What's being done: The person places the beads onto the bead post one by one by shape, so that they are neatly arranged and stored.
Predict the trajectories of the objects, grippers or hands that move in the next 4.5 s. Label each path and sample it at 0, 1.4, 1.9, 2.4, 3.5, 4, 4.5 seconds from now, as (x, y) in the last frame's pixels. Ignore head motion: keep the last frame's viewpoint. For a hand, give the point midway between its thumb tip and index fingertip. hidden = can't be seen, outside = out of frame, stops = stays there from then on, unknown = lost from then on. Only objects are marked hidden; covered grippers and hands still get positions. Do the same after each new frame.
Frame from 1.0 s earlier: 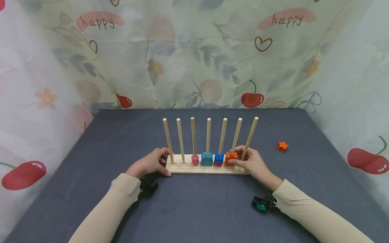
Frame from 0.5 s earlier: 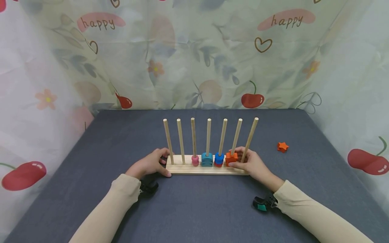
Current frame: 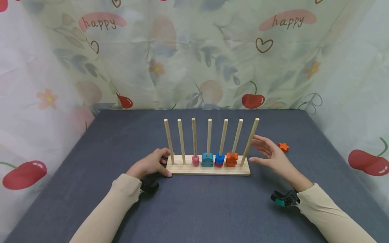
orange star-shaped bead: (284, 147) (283, 146) (282, 146) (274, 141) (269, 123) (272, 109) (254, 106)
right hand: (249, 146) (277, 143) (277, 143) (270, 138) (265, 123) (270, 108) (255, 104)

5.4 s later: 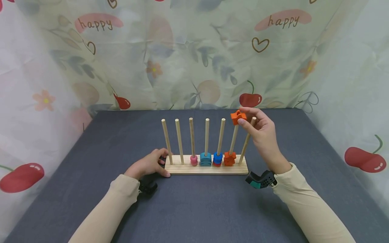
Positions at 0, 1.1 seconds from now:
orange star-shaped bead: (238, 117) (233, 143)
right hand: (237, 115) (231, 141)

